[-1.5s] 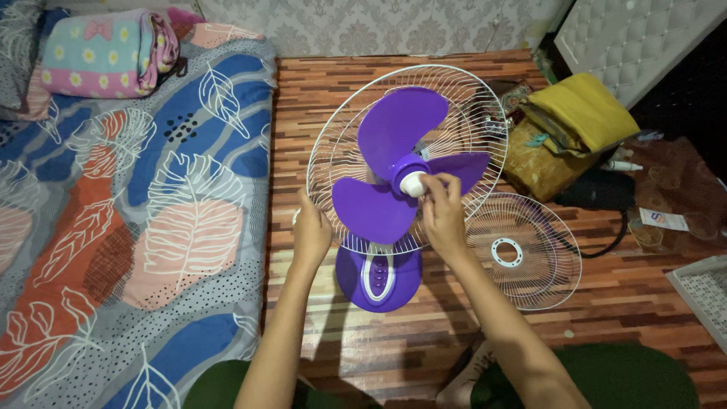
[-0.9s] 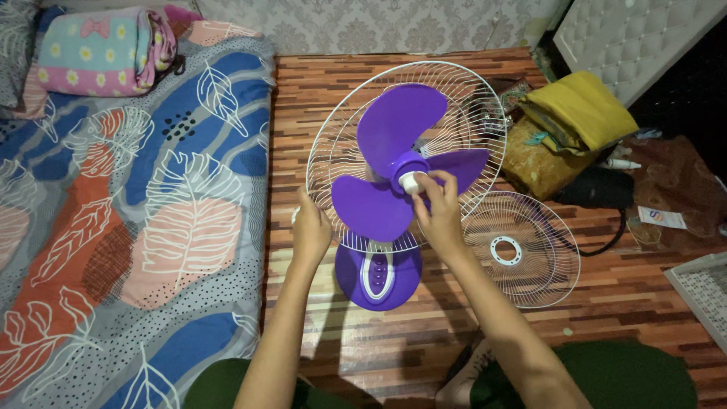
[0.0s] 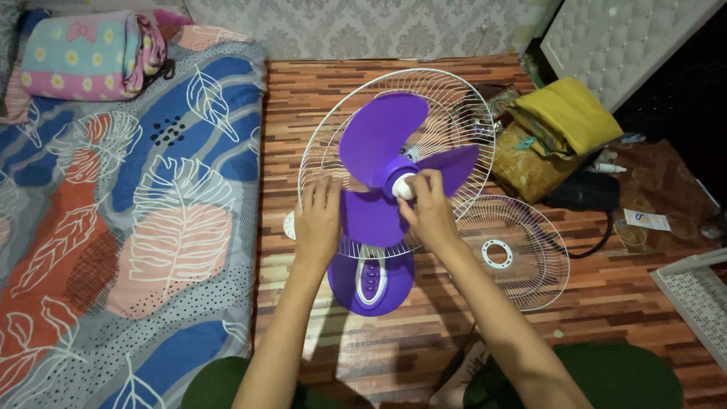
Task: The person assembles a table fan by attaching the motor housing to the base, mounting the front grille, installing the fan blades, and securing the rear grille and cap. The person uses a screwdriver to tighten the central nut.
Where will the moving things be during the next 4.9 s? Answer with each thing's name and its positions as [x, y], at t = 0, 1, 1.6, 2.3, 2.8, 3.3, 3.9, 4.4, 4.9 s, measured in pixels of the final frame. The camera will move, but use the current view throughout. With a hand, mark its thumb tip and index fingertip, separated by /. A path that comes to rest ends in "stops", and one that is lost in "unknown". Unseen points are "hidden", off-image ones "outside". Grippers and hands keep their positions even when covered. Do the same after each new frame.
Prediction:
right hand: [399, 199]/[409, 181] [396, 188]/[412, 179] [400, 196]/[407, 176] [402, 196]/[406, 180] [401, 202]/[409, 185] [401, 203]/[398, 194] [401, 200]/[417, 178] [393, 212]/[393, 192] [408, 198]/[423, 182]

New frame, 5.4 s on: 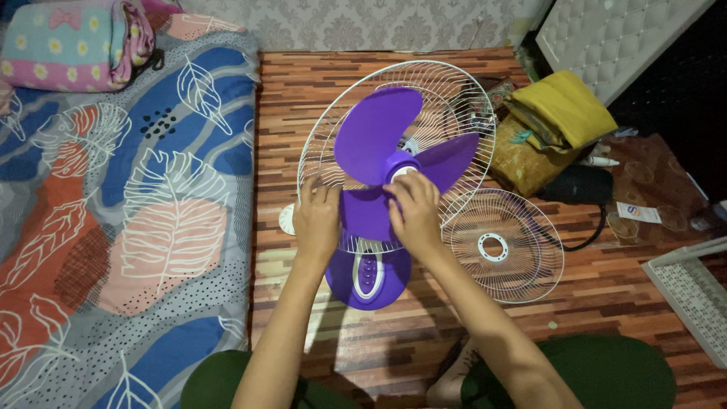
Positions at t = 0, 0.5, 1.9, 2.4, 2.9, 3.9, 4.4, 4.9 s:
right hand: [392, 202]/[389, 188] [403, 201]/[407, 179] [387, 217]/[381, 209] [402, 219]/[396, 213] [413, 200]/[418, 183] [397, 205]/[397, 180] [403, 189]/[419, 173] [394, 198]/[395, 183]

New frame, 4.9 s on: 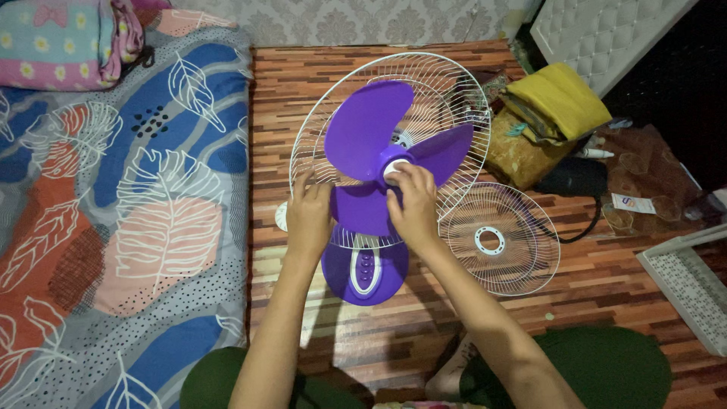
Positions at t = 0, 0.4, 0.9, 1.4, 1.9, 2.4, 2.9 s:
right hand: [390, 193]/[390, 178] [380, 201]/[376, 194] [390, 188]/[408, 165] [388, 196]/[393, 173] [375, 208]/[373, 188] [397, 173]/[410, 164] [383, 193]/[390, 177]

